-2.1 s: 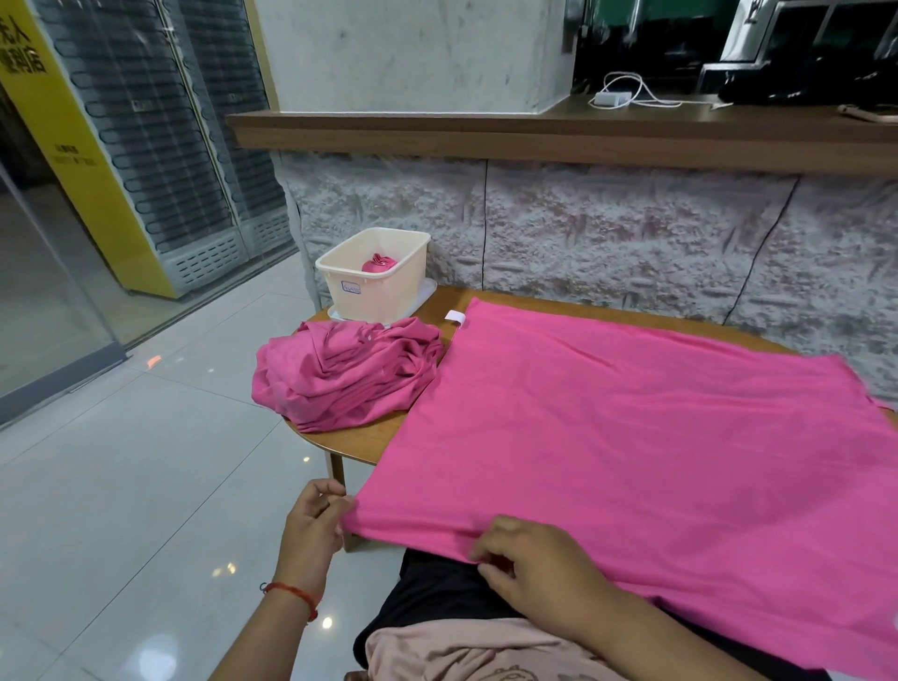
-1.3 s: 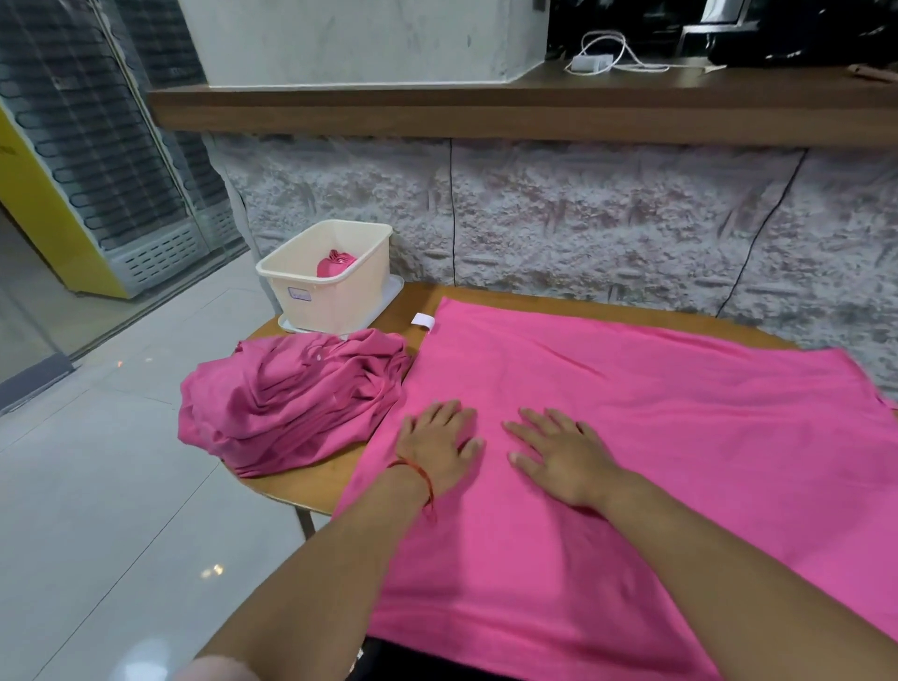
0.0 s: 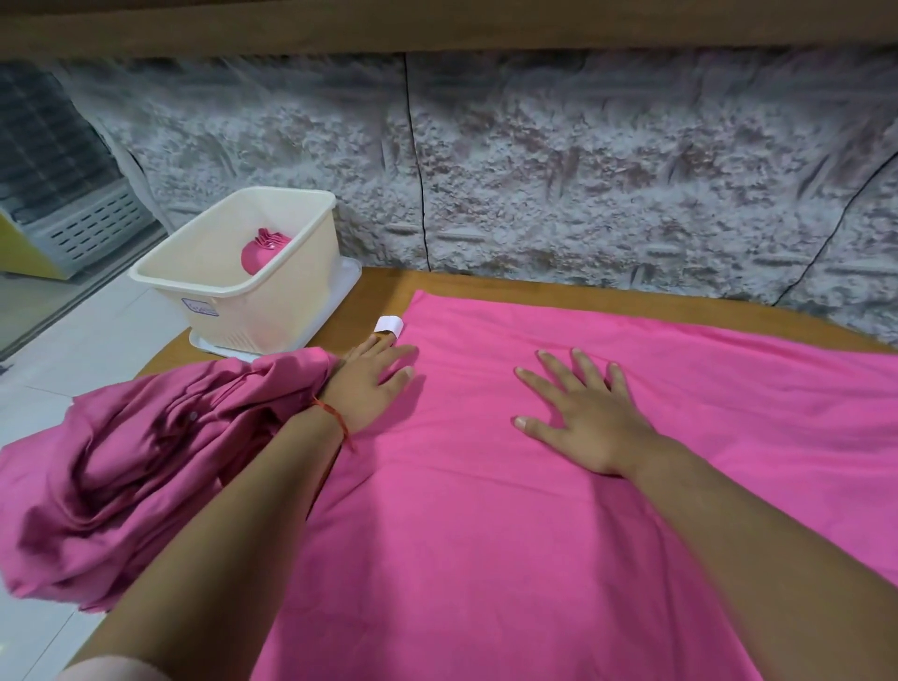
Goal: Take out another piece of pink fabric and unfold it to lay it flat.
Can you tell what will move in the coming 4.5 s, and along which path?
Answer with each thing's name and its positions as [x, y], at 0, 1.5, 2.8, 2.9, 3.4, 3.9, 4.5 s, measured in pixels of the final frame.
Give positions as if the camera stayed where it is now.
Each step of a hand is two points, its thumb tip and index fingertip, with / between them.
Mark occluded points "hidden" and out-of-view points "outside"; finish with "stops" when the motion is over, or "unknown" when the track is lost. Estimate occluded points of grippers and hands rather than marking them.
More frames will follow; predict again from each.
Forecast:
flat pink fabric sheet: [617, 470] [632, 468] [633, 473] [632, 471] [636, 463] [649, 463] [646, 453]
left hand: [412, 369]/[413, 350] [484, 340]/[475, 307] [621, 357]/[612, 322] [620, 358]/[613, 323] [615, 327]/[606, 327] [580, 308]/[578, 318] [570, 339]/[549, 320]
right hand: [521, 418]/[521, 364] [672, 343]/[681, 314] outside outside outside [743, 355]/[736, 340] [723, 354]/[729, 321]

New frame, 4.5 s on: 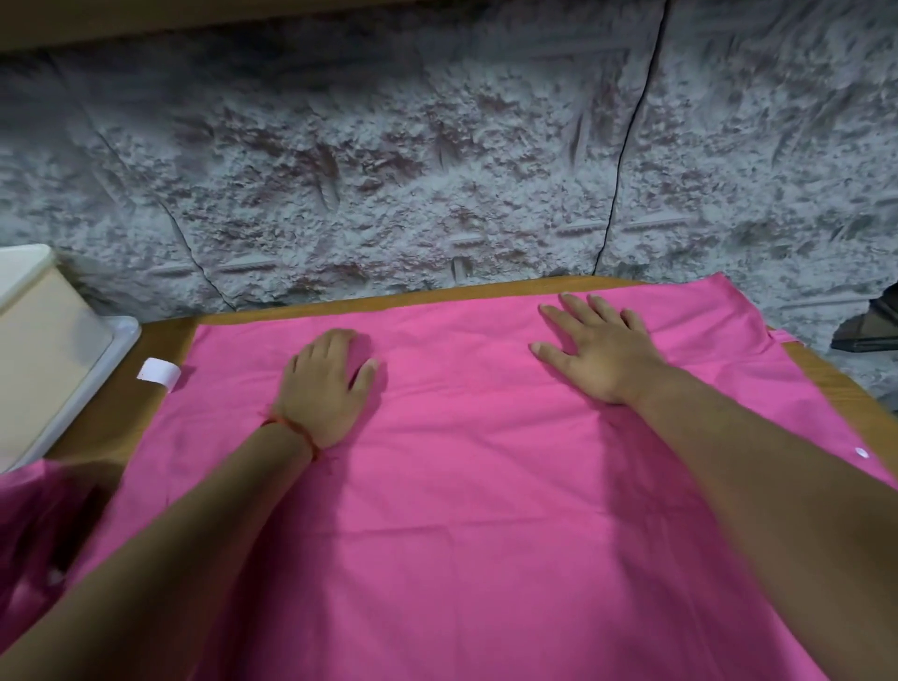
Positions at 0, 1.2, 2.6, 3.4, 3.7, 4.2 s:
flat pink fabric sheet: [484, 470] [467, 481] [467, 484] [467, 582] outside outside
left hand: [374, 364]/[358, 344] [328, 407]/[306, 362] [556, 473]/[527, 402] [510, 605]/[499, 521] outside outside
right hand: [537, 342]/[546, 302] [590, 417]/[608, 365] [643, 332]/[650, 301] outside/[639, 635] outside outside

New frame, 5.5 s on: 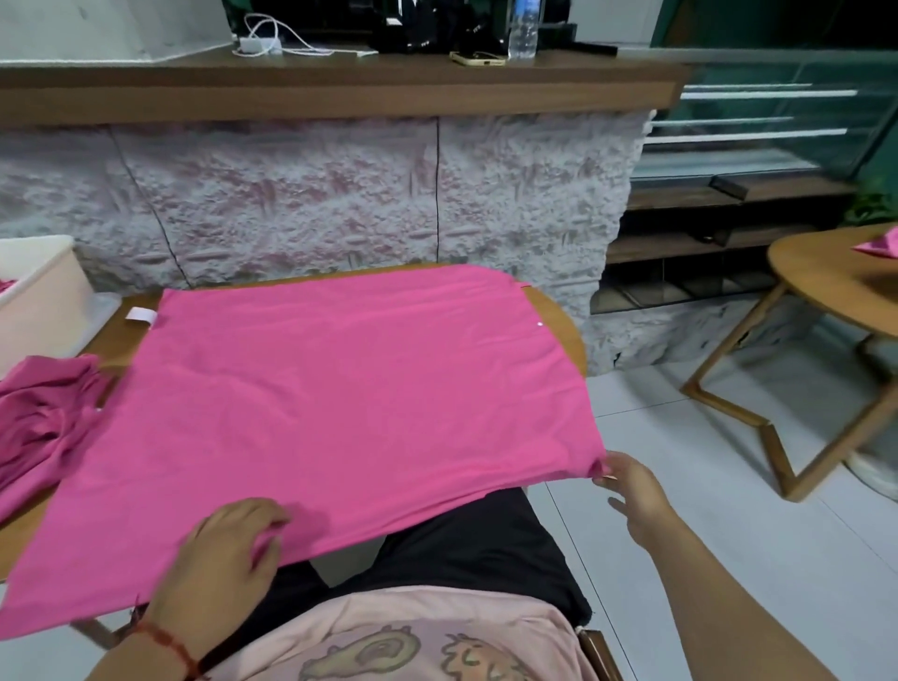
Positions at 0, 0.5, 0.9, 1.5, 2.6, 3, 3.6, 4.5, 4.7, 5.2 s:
left hand: [274, 545]/[289, 523] [283, 576]/[288, 536] [272, 577]/[285, 542] [426, 518]/[423, 516] [423, 516]/[415, 523] [421, 518]/[417, 527] [447, 525]/[444, 512] [513, 532]/[523, 522] [515, 530]/[530, 516] [493, 529]/[514, 519]
right hand: [598, 464]/[589, 462] [622, 438]/[616, 450] [629, 440]/[632, 433] [473, 532]/[459, 511] [570, 502]/[538, 468] [605, 490]/[606, 452] [609, 454]/[614, 464] [650, 445]/[641, 431] [553, 522]/[546, 481] [622, 463]/[609, 466]

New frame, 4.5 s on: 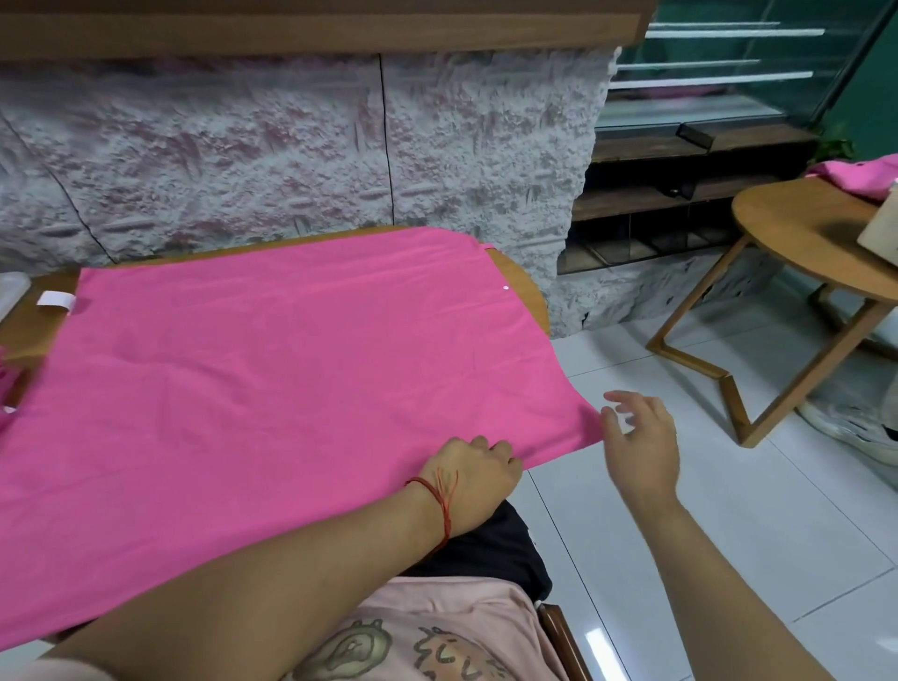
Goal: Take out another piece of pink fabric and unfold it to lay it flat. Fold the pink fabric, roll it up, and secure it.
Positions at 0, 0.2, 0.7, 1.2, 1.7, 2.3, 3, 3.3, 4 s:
flat pink fabric sheet: [274, 382] [273, 382] [275, 380] [275, 378] [292, 361] [301, 353] [298, 302] [309, 297] [311, 306]
left hand: [473, 508]/[483, 498] [475, 507]/[490, 491] [452, 507]/[473, 496] [328, 538]/[335, 515] [78, 596]/[90, 593] [20, 410]/outside [92, 261]/[57, 275] [116, 241]/[85, 254] [147, 265]/[121, 252]
right hand: [611, 412]/[602, 398] [514, 496]/[506, 455] [583, 431]/[570, 435] [624, 418]/[603, 408] [602, 379]/[593, 371] [574, 315]/[554, 306] [486, 220]/[475, 216] [470, 213]/[460, 207] [437, 223]/[439, 212]

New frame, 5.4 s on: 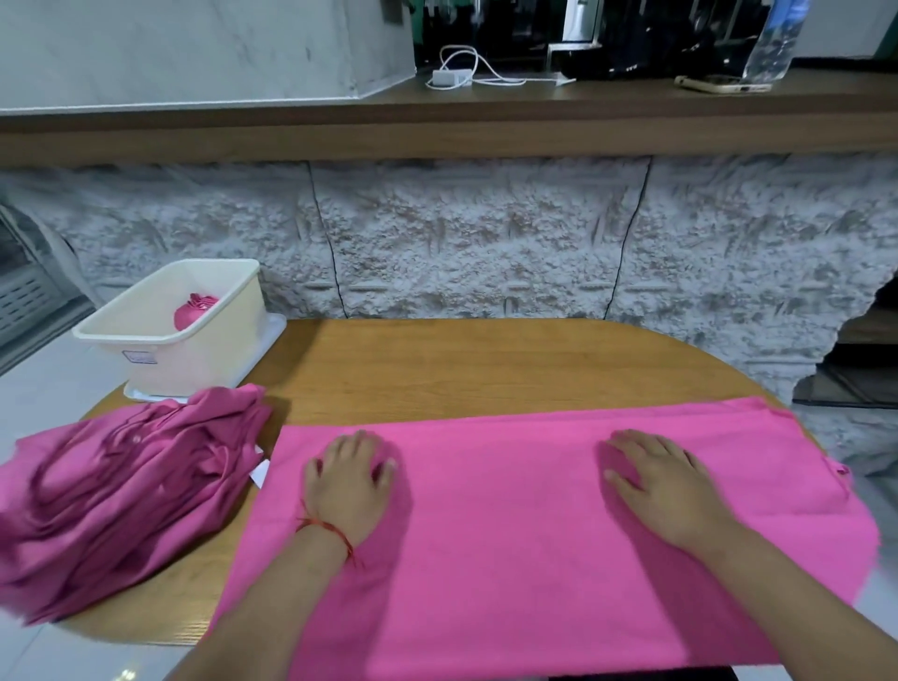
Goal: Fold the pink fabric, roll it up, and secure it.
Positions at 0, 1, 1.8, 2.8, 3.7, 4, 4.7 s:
flat pink fabric sheet: [540, 534] [529, 527] [531, 515] [503, 504] [514, 506] stops
left hand: [390, 460]/[378, 437] [276, 440]/[281, 440] [273, 436]/[276, 436] [512, 434]/[505, 397] [597, 401]/[595, 405] [593, 389]/[587, 396] [567, 387]/[578, 387]
right hand: [609, 469]/[609, 436] [538, 404]/[546, 412] [528, 399]/[540, 405] [624, 413]/[642, 417] [738, 398]/[741, 398] [737, 391]/[738, 391] [737, 393]/[749, 385]

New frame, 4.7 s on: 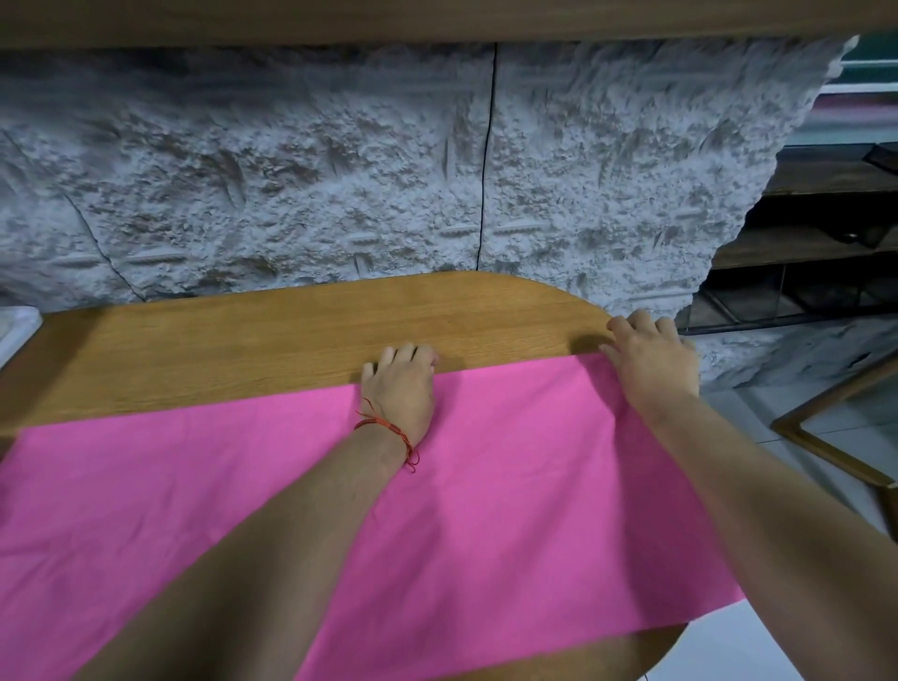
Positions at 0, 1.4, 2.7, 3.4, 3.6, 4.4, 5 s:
flat pink fabric sheet: [372, 517] [319, 534] [305, 548] [301, 591] stops
left hand: [420, 367]/[434, 364] [299, 438]/[285, 392] [108, 448]/[108, 412] outside [52, 598]/[37, 537] [228, 560]/[219, 493] [273, 646]/[292, 602]
right hand: [609, 348]/[622, 336] [572, 374]/[579, 341] [358, 446]/[373, 393] [369, 445]/[384, 404] [331, 487]/[323, 432] [546, 480]/[566, 422] [528, 551]/[513, 502]

